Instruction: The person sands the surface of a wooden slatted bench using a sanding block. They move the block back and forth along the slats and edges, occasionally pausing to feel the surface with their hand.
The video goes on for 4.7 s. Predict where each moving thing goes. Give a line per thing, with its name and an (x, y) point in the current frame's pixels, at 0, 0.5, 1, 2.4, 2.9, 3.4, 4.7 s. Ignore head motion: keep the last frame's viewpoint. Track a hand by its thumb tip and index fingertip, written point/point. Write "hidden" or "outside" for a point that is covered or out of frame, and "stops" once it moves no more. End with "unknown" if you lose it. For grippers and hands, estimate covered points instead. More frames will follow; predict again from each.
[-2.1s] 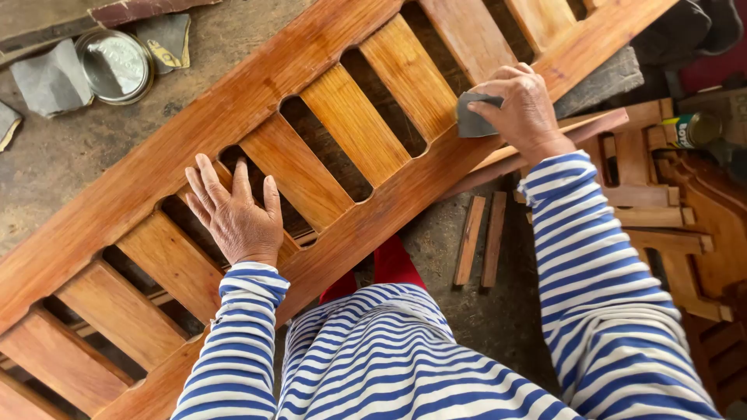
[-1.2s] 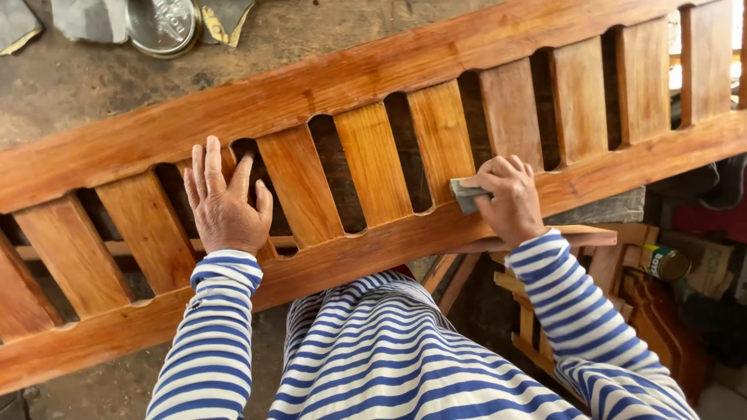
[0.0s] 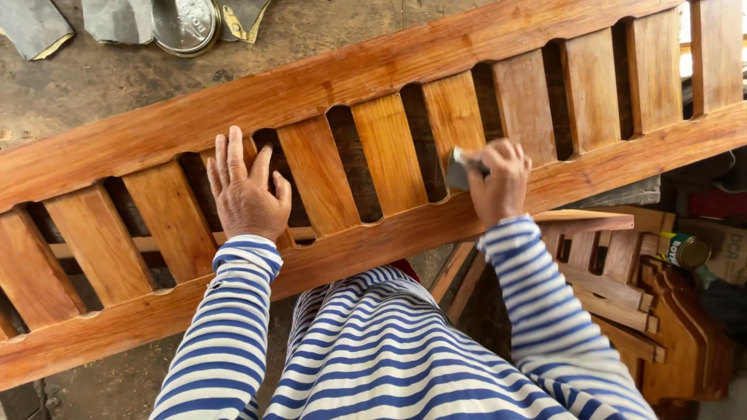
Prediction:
folded gray sandpaper: (462, 170) (464, 119) (458, 126) (449, 103) (465, 154) (452, 146) (447, 102)
left hand: (276, 175)/(271, 149) (274, 181)/(271, 153) (271, 182)/(270, 154) (356, 194)/(329, 162) stops
right hand: (465, 162)/(475, 160) (474, 113)/(480, 98) (470, 133)/(464, 132) (451, 129)/(447, 110) (471, 178)/(463, 156) (472, 165)/(456, 137) (453, 119)/(447, 103)

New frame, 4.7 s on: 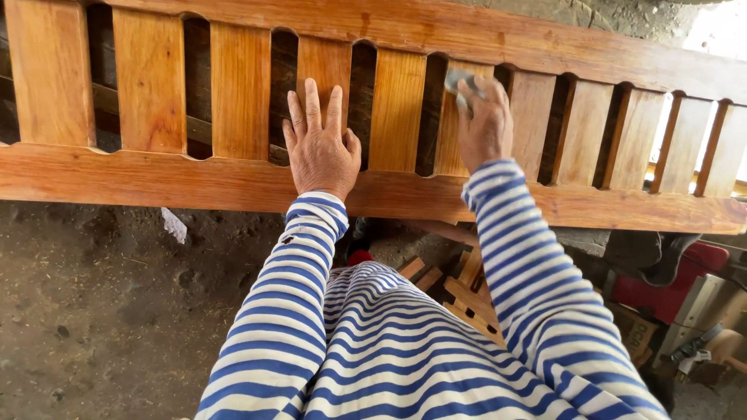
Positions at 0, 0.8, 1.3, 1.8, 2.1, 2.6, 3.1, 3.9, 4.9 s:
folded gray sandpaper: (461, 85) (448, 162) (461, 94) (460, 99) (447, 129) (473, 79) (467, 138) (453, 101) (444, 128)
right hand: (460, 103)/(461, 86) (452, 174)/(448, 159) (463, 113)/(462, 93) (461, 113)/(461, 96) (448, 143)/(447, 120) (468, 95)/(469, 78) (471, 149)/(470, 134) (459, 117)/(456, 100) (449, 140)/(443, 126)

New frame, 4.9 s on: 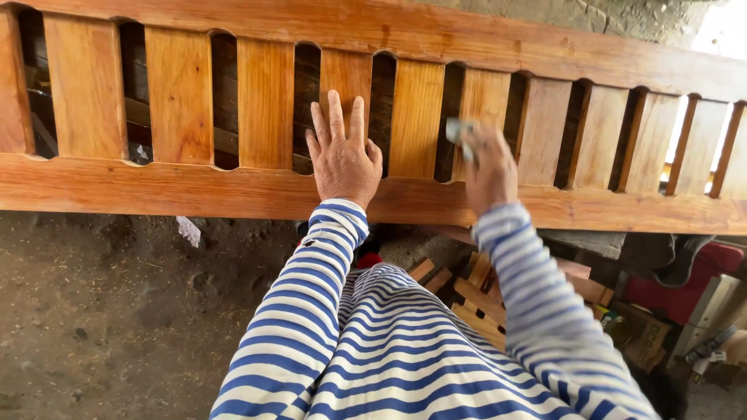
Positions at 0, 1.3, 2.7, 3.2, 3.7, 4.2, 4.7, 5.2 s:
folded gray sandpaper: (461, 135) (493, 91) (449, 217) (458, 213) (497, 143) (475, 90) (488, 137) (477, 163)
left hand: (367, 145)/(358, 100) (368, 145)/(359, 100) (381, 158)/(380, 116) (473, 230)/(466, 202) (491, 164)/(502, 133) (476, 109)/(474, 90) (493, 164)/(495, 141) (479, 187)/(482, 169)
right hand: (466, 147)/(460, 133) (498, 113)/(492, 94) (460, 219)/(459, 214) (463, 212)/(463, 206) (585, 187)/(585, 182) (586, 159)/(608, 143) stops

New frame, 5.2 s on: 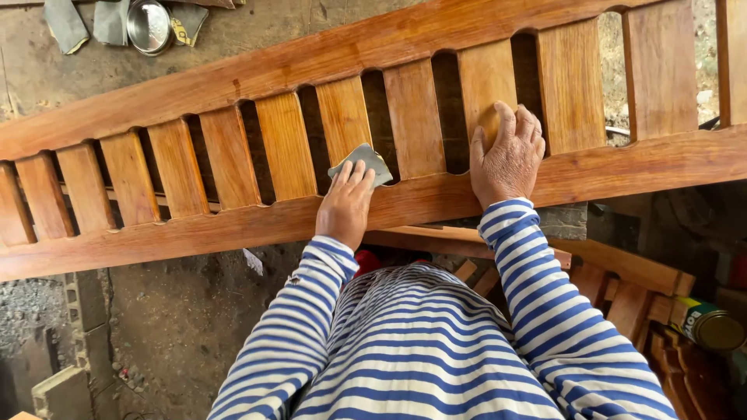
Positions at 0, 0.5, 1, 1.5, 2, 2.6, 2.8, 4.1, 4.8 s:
folded gray sandpaper: (362, 167) (361, 135) (342, 90) (344, 113) (350, 139) (349, 163) (352, 161) (368, 170) (369, 117)
left hand: (371, 189)/(372, 171) (355, 157)/(366, 136) (347, 110)/(350, 95) (340, 135)/(345, 112) (347, 158)/(353, 140) (360, 177)/(348, 182) (365, 180)/(350, 147) (384, 156)/(355, 169) (379, 101)/(356, 119)

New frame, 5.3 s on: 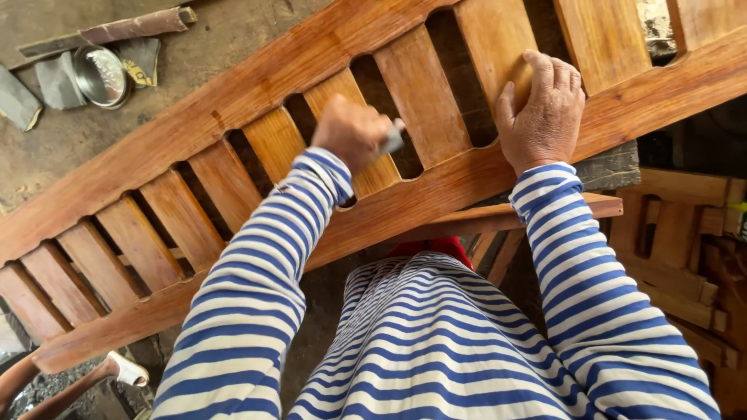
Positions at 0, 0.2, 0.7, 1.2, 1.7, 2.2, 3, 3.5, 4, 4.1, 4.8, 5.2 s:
folded gray sandpaper: (391, 138) (383, 129) (355, 103) (343, 101) (340, 102) (344, 92) (360, 157) (342, 253) (342, 255) (323, 260) (219, 302) (219, 304)
left hand: (406, 124)/(377, 143) (389, 110)/(364, 133) (351, 102)/(344, 110) (345, 102)/(331, 108) (339, 83)/(324, 110) (349, 73)/(329, 103) (364, 142)/(349, 164) (323, 240)/(330, 243) (319, 248)/(325, 250) (299, 254)/(305, 256) (197, 301)/(204, 309) (199, 299)/(205, 305)
right hand: (511, 86)/(527, 54) (511, 84)/(528, 54) (510, 83)/(528, 51) (510, 85)/(527, 51) (511, 80)/(526, 51) (512, 80)/(526, 49) (508, 79)/(522, 53) (531, 95)/(530, 73) (460, 208)/(460, 184) (443, 218)/(441, 194) (352, 254)/(342, 200) (345, 253)/(342, 198)

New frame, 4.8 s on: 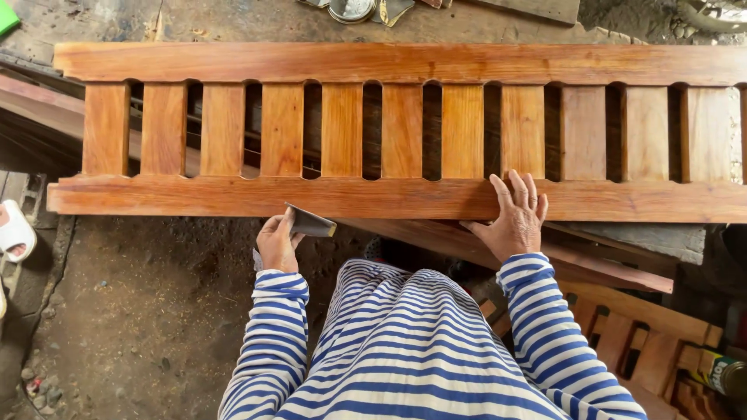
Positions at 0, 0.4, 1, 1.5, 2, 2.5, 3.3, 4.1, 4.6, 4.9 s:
folded gray sandpaper: (309, 222) (308, 223) (298, 200) (296, 197) (298, 197) (406, 207) (448, 239) (479, 149) (459, 150) (471, 104)
left hand: (292, 209)/(292, 221) (294, 208)/(293, 217) (284, 184)/(283, 193) (281, 180)/(280, 191) (284, 179)/(277, 189) (401, 197)/(391, 201) (427, 224)/(424, 232) (365, 157)/(367, 154) (349, 124)/(332, 95) (350, 122)/(333, 94)
right hand: (467, 229)/(492, 178) (463, 226)/(491, 177) (457, 217)/(487, 170) (453, 217)/(484, 170) (453, 216)/(480, 166) (421, 231)/(439, 180) (444, 290)/(436, 250) (469, 143)/(457, 140) (440, 167)/(443, 151) (455, 116)/(457, 105)

